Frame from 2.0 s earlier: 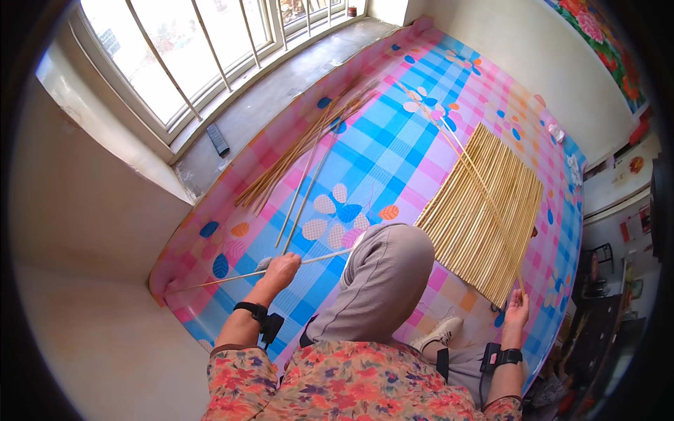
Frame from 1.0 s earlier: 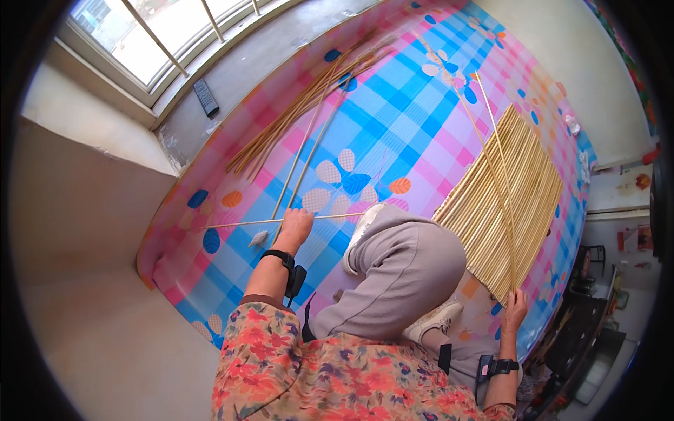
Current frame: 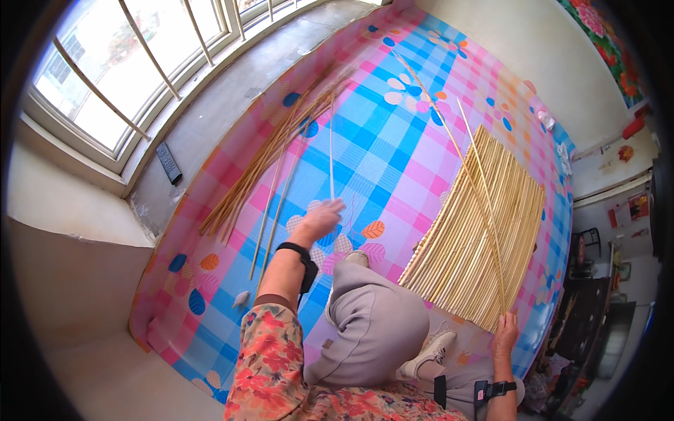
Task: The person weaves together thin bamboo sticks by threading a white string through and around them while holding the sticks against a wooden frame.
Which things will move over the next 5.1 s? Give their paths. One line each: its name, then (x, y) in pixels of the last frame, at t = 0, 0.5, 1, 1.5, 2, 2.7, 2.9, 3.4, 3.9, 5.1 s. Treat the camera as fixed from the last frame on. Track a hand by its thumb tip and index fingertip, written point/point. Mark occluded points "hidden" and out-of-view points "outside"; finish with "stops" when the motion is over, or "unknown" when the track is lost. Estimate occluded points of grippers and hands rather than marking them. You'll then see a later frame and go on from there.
bunch of thin bamboo sticks: (482, 200) (486, 201) (481, 201) (522, 172) (529, 223) (471, 209) (457, 204) (428, 231) (452, 266) (394, 241)
thin bamboo stick: (269, 205) (277, 191) (313, 178) (581, 244) (570, 277) hidden hidden hidden hidden hidden
left hand: (334, 223)/(336, 221) (256, 255)/(257, 254) (305, 256)/(304, 257) (473, 251)/(470, 247) (495, 304)/(494, 304) (475, 301)/(473, 295) (472, 268)/(472, 263) (461, 262)/(461, 271) (456, 264)/(459, 268) (467, 287)/(470, 286)
right hand: (502, 318)/(504, 314) (505, 319)/(506, 314) (498, 319)/(492, 322) (501, 308)/(491, 307) (502, 323)/(489, 319) (472, 336)/(461, 335) (463, 340)/(451, 339) (487, 327)/(485, 317) (504, 323)/(500, 311) (507, 320)/(504, 317)

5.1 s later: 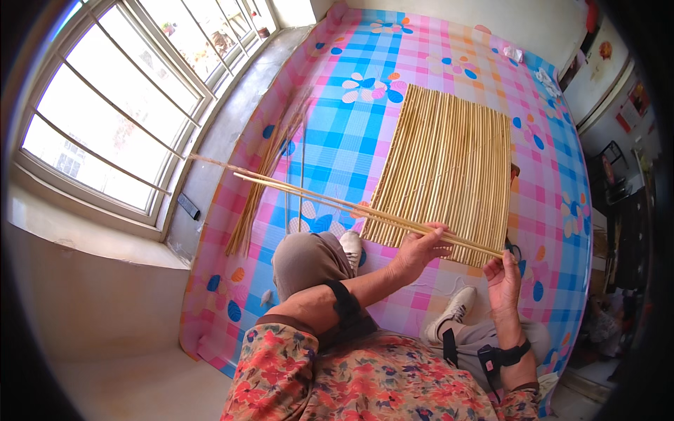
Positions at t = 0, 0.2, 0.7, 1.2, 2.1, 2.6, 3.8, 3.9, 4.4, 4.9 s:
bunch of thin bamboo sticks: (356, 208) (357, 207) (388, 219) (412, 226) (396, 220) (362, 237) (393, 235) (393, 235) (387, 238) (394, 245)
left hand: (438, 228)/(444, 228) (431, 227)/(438, 226) (415, 224)/(421, 222) (402, 219)/(410, 218) (423, 252)/(426, 258) (456, 259)/(463, 245) (438, 255)/(452, 242) (437, 255)/(451, 243) (440, 255)/(450, 244) (442, 262)/(451, 251)
right hand: (507, 254)/(503, 252) (504, 252)/(501, 249) (494, 252)/(491, 241) (490, 256)/(486, 242) (502, 248)/(495, 242) (504, 250)/(499, 244) (503, 251)/(484, 233) (503, 250)/(484, 233) (505, 250)/(482, 246) (518, 250)/(498, 232)

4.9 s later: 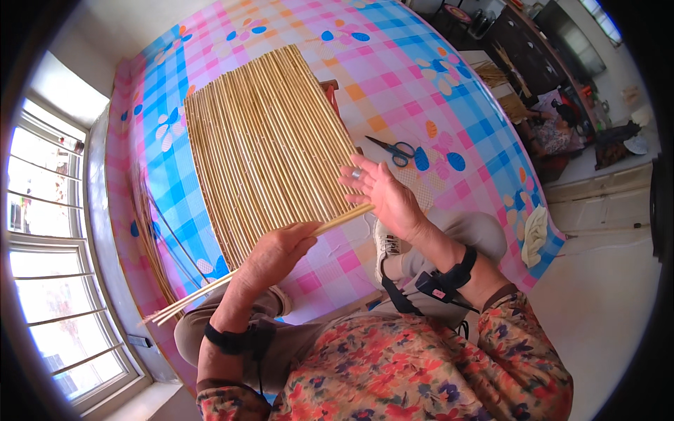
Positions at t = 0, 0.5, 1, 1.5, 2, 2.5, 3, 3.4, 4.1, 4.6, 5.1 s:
bunch of thin bamboo sticks: (253, 265) (258, 258) (240, 261) (254, 259) (267, 249) (263, 253) (255, 252) stops
left hand: (309, 241)/(313, 221) (347, 239)/(348, 231) (347, 235)/(343, 233) (328, 228)/(331, 216) (335, 217)/(337, 204) (326, 223)/(331, 207) (315, 230)/(321, 212) (318, 228)/(322, 212) (316, 228)/(323, 210) (318, 226)/(323, 209) (313, 222)/(320, 203)
right hand: (381, 165)/(351, 162) (385, 164)/(361, 173) (378, 167)/(368, 171) (392, 165)/(381, 167) (381, 176)/(369, 182) (376, 179)/(365, 185) (371, 180)/(357, 189) (370, 183)/(358, 189) (372, 181)/(357, 187) (370, 182)/(357, 189) (367, 173)/(353, 179)

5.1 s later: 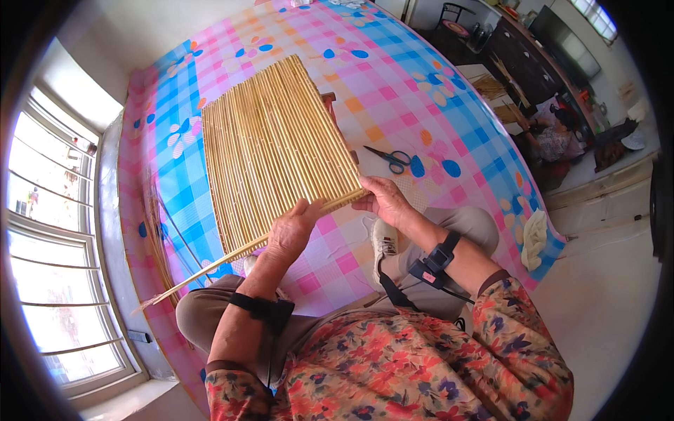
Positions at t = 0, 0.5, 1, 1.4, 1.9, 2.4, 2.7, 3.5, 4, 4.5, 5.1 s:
woven bamboo mat: (276, 153) (262, 161) (288, 200) (289, 202) (279, 201) (273, 198) (289, 198) (290, 212) (288, 207) (294, 198) (295, 203)
bunch of thin bamboo sticks: (256, 243) (220, 239) (254, 276) (249, 276) (238, 281) (244, 296) (288, 305) (255, 329) (252, 322) (259, 288) (268, 290)
needle with white string: hidden hidden hidden hidden (412, 221) (414, 222) (415, 221) (419, 217) (417, 233) (439, 213) (424, 223)
left hand: (313, 218)/(320, 201) (300, 221)/(306, 213) (337, 278)/(353, 252) (324, 276)/(335, 257) (291, 283)/(305, 264) (284, 305)/(299, 283) (325, 327)/(312, 289) (299, 322)/(301, 309) (306, 316)/(303, 286) (323, 289)/(333, 260) (327, 290)/(340, 260)
right hand: (364, 173)/(352, 180) (368, 172)/(354, 182) (424, 242)/(403, 241) (407, 244)/(389, 248) (412, 218)/(408, 218) (409, 224)/(415, 225) (412, 223)/(416, 223) (424, 219)/(418, 211) (418, 241)/(413, 241) (436, 215)/(437, 212) (431, 220)/(421, 213)

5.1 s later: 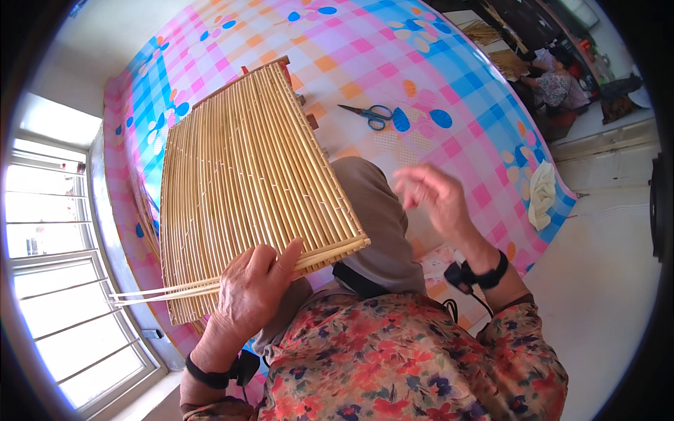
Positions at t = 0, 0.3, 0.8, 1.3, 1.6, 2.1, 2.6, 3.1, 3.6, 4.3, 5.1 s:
woven bamboo mat: (247, 184) (248, 185) (245, 185) (247, 188) (231, 182) (225, 187) (224, 191) (242, 181) (245, 183) stops
bunch of thin bamboo sticks: (226, 281) (228, 278) (230, 275) (230, 276) (219, 270) (224, 258) (223, 258) (225, 267) (222, 280) stops
needle with white string: (400, 187) (384, 228) (369, 238) (368, 240) hidden hidden hidden (362, 228) (358, 239) (360, 232) (354, 228)
left hand: (290, 275)/(298, 242) (290, 273)/(303, 237) (291, 269)/(300, 231) (293, 270)/(301, 232) (291, 266)/(298, 231) (324, 252)/(330, 217) (328, 252)/(331, 221) (292, 265)/(303, 231) (283, 271)/(293, 244) (285, 271)/(295, 245) (275, 271)/(288, 245)
right hand: (407, 184)/(396, 175) (397, 230)/(374, 227) (375, 243)/(359, 228) (374, 244)/(359, 232) (371, 240)/(360, 229) (401, 221)/(392, 211) (404, 215)/(395, 208) (364, 237)/(358, 218) (363, 249)/(356, 224) (366, 238)/(357, 224) (361, 231)/(348, 223)

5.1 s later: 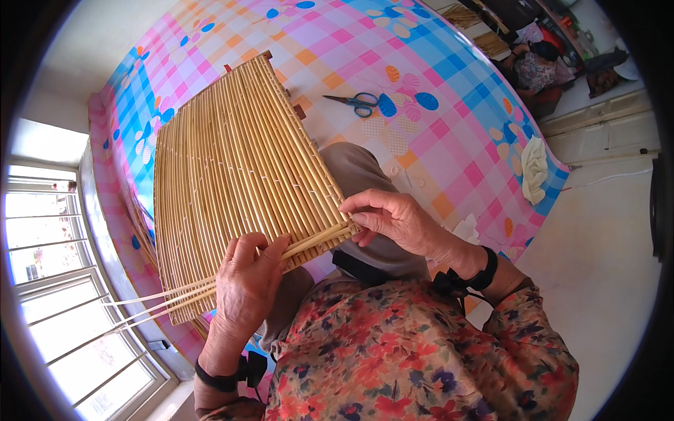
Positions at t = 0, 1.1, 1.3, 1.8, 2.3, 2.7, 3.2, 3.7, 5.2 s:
woven bamboo mat: (237, 181) (231, 181) (234, 182) (233, 184) (236, 181) (233, 182) (231, 182) (236, 180) (227, 172)
left hand: (274, 265)/(284, 237) (273, 267)/(280, 240) (270, 267)/(279, 239) (270, 268)/(278, 240) (272, 266)/(280, 238) (273, 266)/(280, 238) (276, 266)/(282, 239) (275, 264)/(284, 243) (285, 269)/(294, 246)
right hand: (356, 215)/(342, 209) (372, 245)/(349, 210) (368, 246)/(350, 209) (361, 245)/(350, 207) (373, 223)/(363, 196) (340, 238)/(329, 225) (338, 236)/(334, 228) (350, 242)/(342, 221) (350, 232)/(345, 224)

